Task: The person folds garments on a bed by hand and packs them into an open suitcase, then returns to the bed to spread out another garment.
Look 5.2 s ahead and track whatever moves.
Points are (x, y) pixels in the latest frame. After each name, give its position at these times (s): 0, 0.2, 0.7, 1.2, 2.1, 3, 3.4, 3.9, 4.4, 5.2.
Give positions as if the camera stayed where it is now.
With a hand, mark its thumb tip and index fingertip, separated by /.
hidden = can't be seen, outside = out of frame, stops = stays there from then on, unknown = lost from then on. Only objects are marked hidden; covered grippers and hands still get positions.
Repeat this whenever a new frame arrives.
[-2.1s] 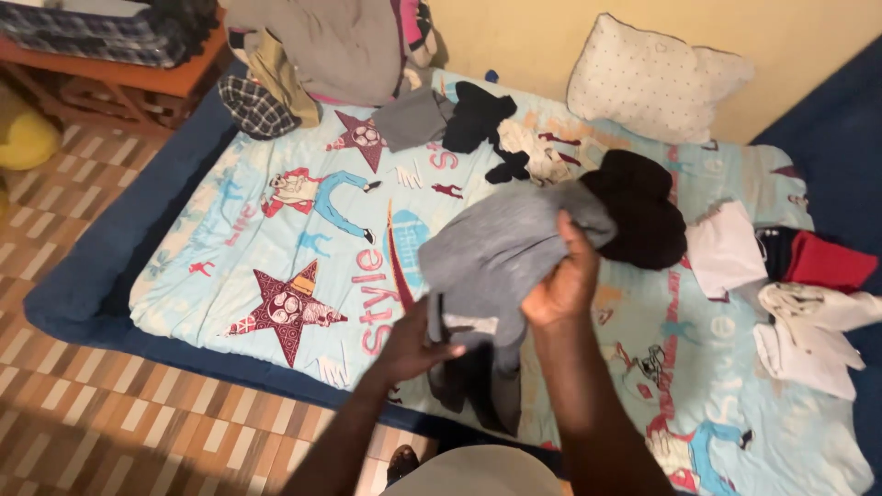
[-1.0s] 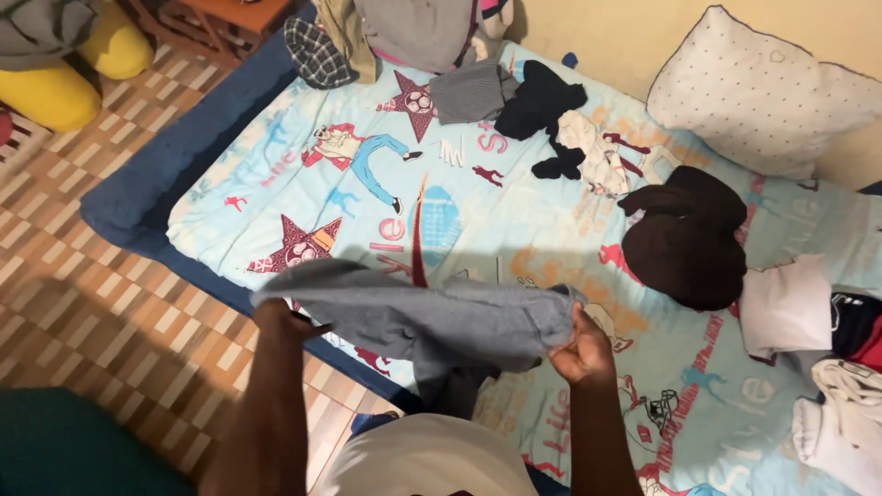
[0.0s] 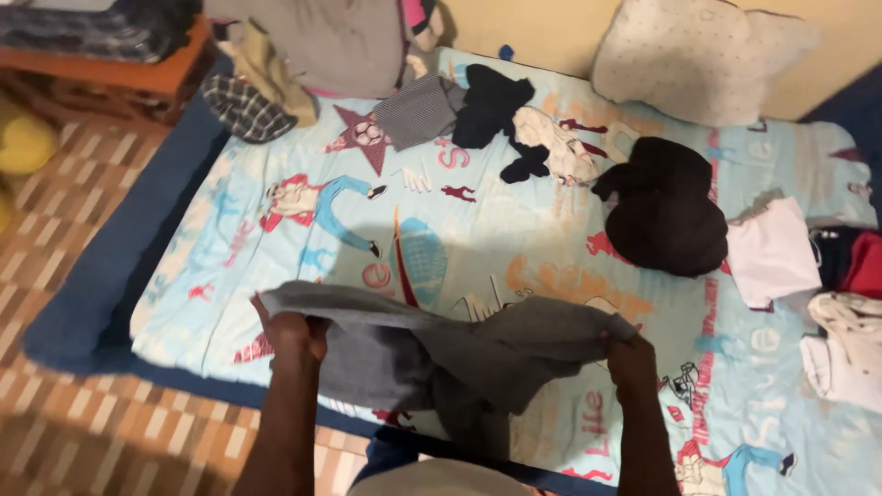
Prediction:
gray sweatshirt with beige patch: (441, 351) (422, 342) (437, 241) (434, 220) (421, 219) (398, 246) (398, 265) (429, 265) (431, 280) (426, 261)
left hand: (249, 301)/(283, 280) (260, 288)/(295, 273) (326, 162)/(318, 146) (420, 188)/(408, 166) (384, 180)/(372, 157) (247, 282)/(224, 288) (432, 367)/(435, 351) (469, 434)/(486, 402) (508, 423)/(521, 400) (443, 335)/(430, 306)
right hand: (607, 337)/(606, 334) (587, 323)/(587, 318) (601, 169)/(606, 161) (511, 191)/(532, 182) (541, 170)/(561, 176) (414, 266)/(429, 248) (502, 392)/(528, 387) (531, 421)/(534, 398) outside (522, 361)/(517, 371)

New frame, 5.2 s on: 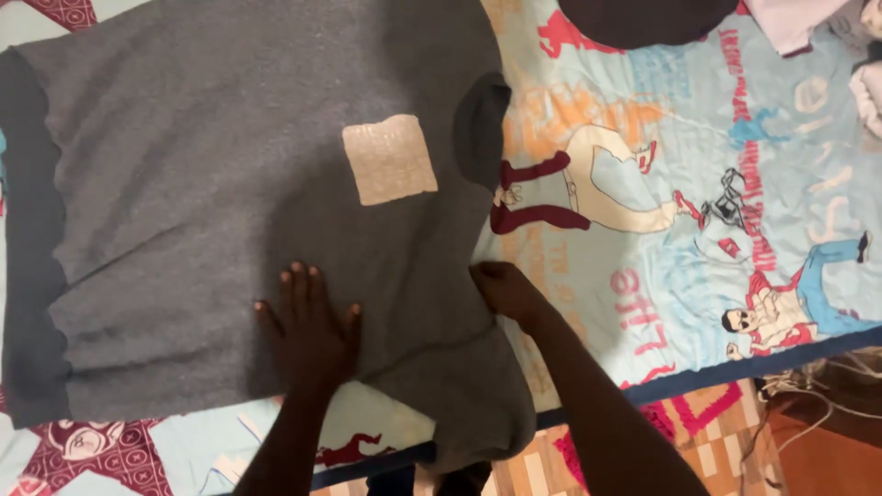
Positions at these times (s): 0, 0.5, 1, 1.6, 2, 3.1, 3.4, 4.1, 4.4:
gray sweatshirt with beige patch: (262, 200) (261, 199) (277, 176) (305, 173) (288, 164) (241, 146) (217, 119) (211, 131) (206, 130)
left hand: (355, 306)/(311, 271) (348, 306)/(307, 271) (389, 272)/(355, 231) (490, 217)/(469, 182) (489, 216)/(465, 174) outside outside outside outside
right hand: (476, 271)/(473, 283) (463, 277)/(458, 281) (537, 230)/(534, 256) (523, 221)/(524, 235) (544, 188)/(541, 216) outside outside outside outside

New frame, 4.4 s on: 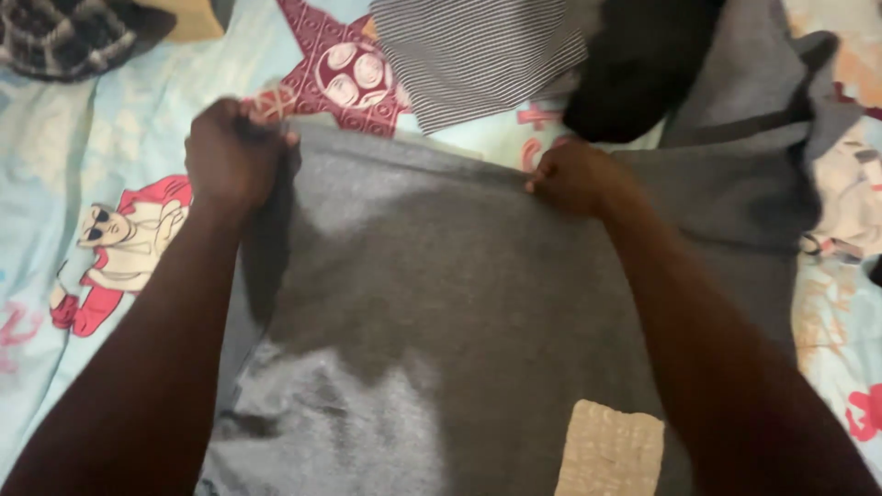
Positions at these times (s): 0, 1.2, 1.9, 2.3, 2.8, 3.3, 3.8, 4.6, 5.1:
gray sweatshirt with beige patch: (475, 365) (469, 376) (440, 402) (458, 465) (504, 457) (547, 493) outside outside outside
left hand: (294, 137)/(254, 123) (274, 173)/(252, 187) (165, 465)/(148, 487) outside/(273, 485) outside outside outside outside outside
right hand: (530, 188)/(546, 189) (433, 275)/(455, 218) (395, 332)/(426, 273) outside/(398, 452) outside outside outside outside outside

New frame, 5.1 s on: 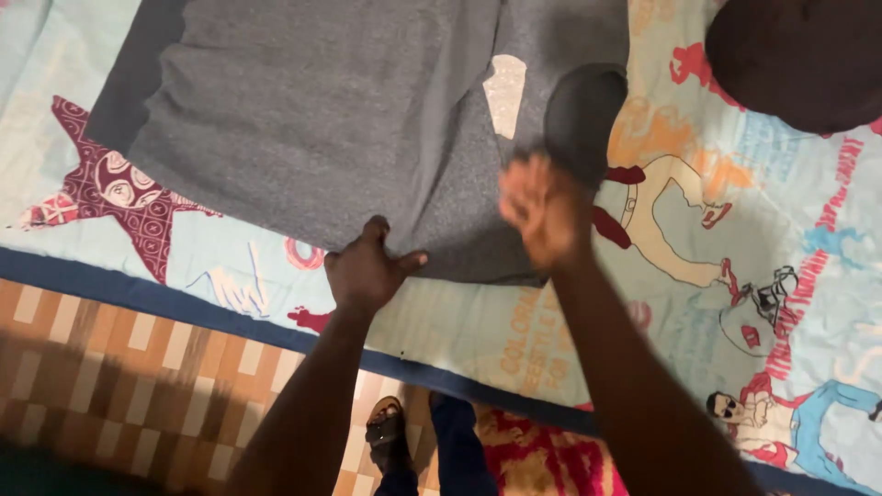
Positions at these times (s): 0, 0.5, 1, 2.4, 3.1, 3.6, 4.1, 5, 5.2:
gray sweatshirt with beige patch: (379, 110) (393, 122) (411, 73) (362, 3) (394, 42) (399, 41) outside outside outside
left hand: (419, 254)/(380, 229) (376, 264)/(366, 263) (372, 244)/(352, 233) outside (379, 128)/(335, 88) (404, 213)/(360, 170) (305, 66)/(274, 25) outside outside
right hand: (549, 167)/(536, 165) (527, 296)/(533, 304) (532, 287)/(540, 298) outside (457, 199)/(465, 169) (464, 245)/(474, 192) (426, 140)/(448, 101) outside outside

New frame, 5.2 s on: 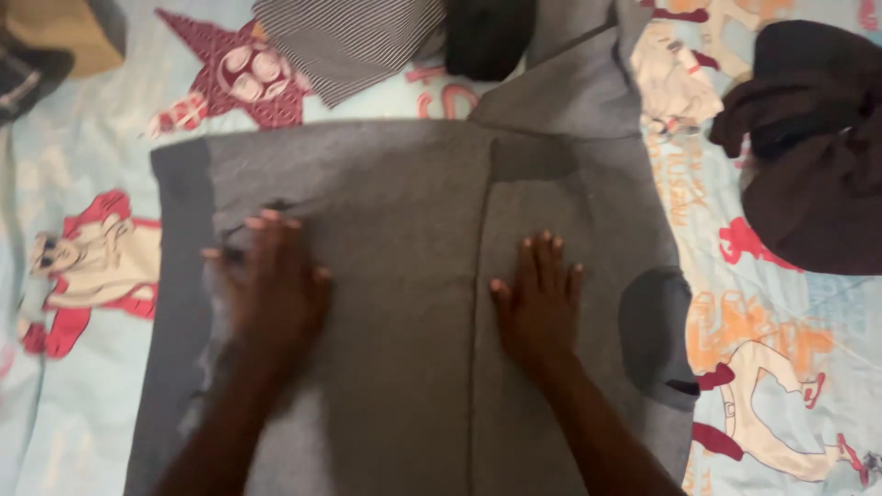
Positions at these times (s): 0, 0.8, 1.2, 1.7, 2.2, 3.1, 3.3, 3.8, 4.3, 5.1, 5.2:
gray sweatshirt with beige patch: (413, 317) (469, 234) (448, 249) (453, 244) (444, 279) (429, 281) (429, 276) (445, 243) (441, 223) (422, 298) (428, 311)
small black socks: hidden hidden (638, 56) (638, 56) (638, 56) (638, 56) (638, 56) (597, 54) (578, 83) stops
left hand: (335, 271)/(308, 223) (580, 168)/(577, 131) (575, 171)/(564, 154) (575, 176)/(564, 132) (555, 199)/(550, 169) (498, 118)/(479, 121) (490, 124)/(473, 132) (475, 102)/(470, 145) (472, 98)/(467, 141) (495, 171)/(476, 171) (509, 265)/(487, 253)
right hand: (487, 289)/(518, 248) (585, 34)/outside (620, 137)/(614, 102) (584, 103)/(631, 76) (692, 194)/(667, 162) (620, 140)/(622, 160) (619, 134)/(634, 142) (554, 78)/(580, 38) (559, 135)/(580, 96) (566, 219)/(574, 203) (566, 289)/(590, 265)

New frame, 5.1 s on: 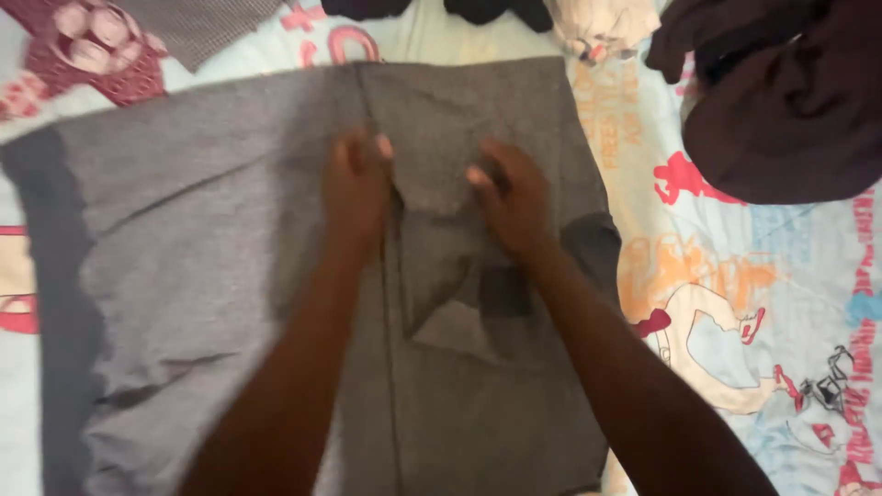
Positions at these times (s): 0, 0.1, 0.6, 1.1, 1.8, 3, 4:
gray sweatshirt with beige patch: (324, 296) (336, 308) (345, 337) (340, 347) (363, 306) (357, 342) (397, 460)
left hand: (384, 141)/(368, 142) (415, 246)/(393, 235) (484, 419)/(456, 411) outside/(464, 489) (476, 293)/(454, 240) outside outside
right hand: (475, 185)/(484, 165) (489, 259)/(512, 229) (521, 405)/(509, 384) (543, 475)/(524, 465) (465, 414)/(484, 361) outside/(511, 492) outside

